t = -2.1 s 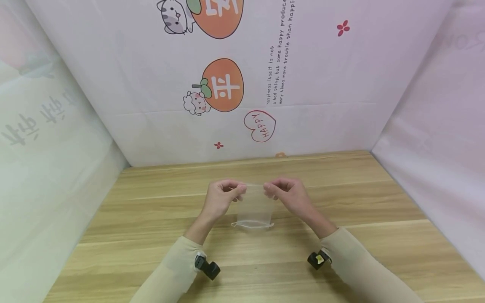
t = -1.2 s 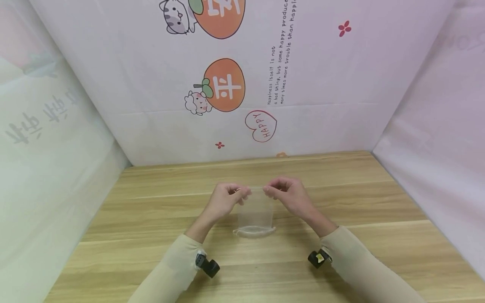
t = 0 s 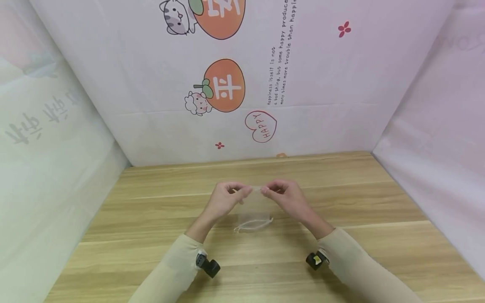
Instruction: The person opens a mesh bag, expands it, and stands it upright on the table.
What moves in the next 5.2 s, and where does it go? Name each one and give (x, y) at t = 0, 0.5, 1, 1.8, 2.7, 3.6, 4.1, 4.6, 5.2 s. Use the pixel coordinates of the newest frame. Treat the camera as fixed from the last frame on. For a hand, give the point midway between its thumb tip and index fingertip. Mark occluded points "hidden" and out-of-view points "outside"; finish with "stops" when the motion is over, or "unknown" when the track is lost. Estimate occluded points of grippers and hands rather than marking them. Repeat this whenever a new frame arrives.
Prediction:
left hand: (256, 190) (255, 193) (255, 193) (260, 196) (252, 190) (249, 191) stops

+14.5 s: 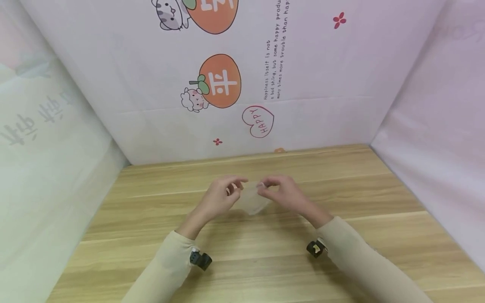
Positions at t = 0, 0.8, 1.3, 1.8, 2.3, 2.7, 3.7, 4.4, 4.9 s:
translucent white mesh drawstring bag: (252, 199) (258, 182) (254, 183) (252, 189) (252, 190) (251, 195) (253, 193) stops

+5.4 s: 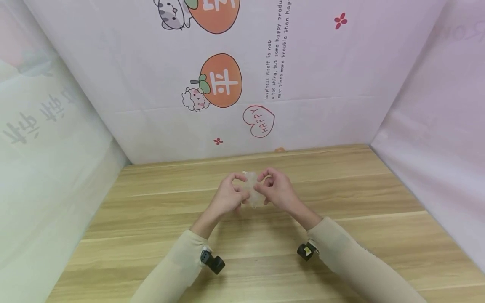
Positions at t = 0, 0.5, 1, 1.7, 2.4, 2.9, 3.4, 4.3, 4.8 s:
translucent white mesh drawstring bag: (252, 189) (250, 189) (251, 188) (254, 189) (255, 190) (254, 191) (255, 192) (251, 181) (244, 171)
left hand: (252, 188) (251, 187) (251, 184) (252, 186) (253, 185) (252, 184) (251, 184) (245, 175) (238, 168)

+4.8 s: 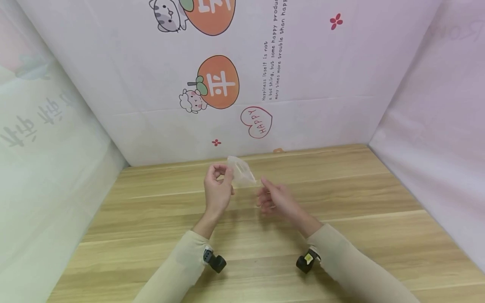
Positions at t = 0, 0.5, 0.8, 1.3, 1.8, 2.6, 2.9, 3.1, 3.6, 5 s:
translucent white mesh drawstring bag: (241, 172) (242, 173) (241, 173) (243, 174) (245, 175) (251, 183) (253, 190) stops
left hand: (235, 169) (235, 169) (235, 171) (238, 177) (239, 184) (240, 180) (248, 183) (249, 184) (248, 186) (250, 191)
right hand: (263, 187) (260, 182) (260, 179) (265, 176) (268, 173) (272, 175) (271, 181) (271, 182) (272, 182) (271, 187)

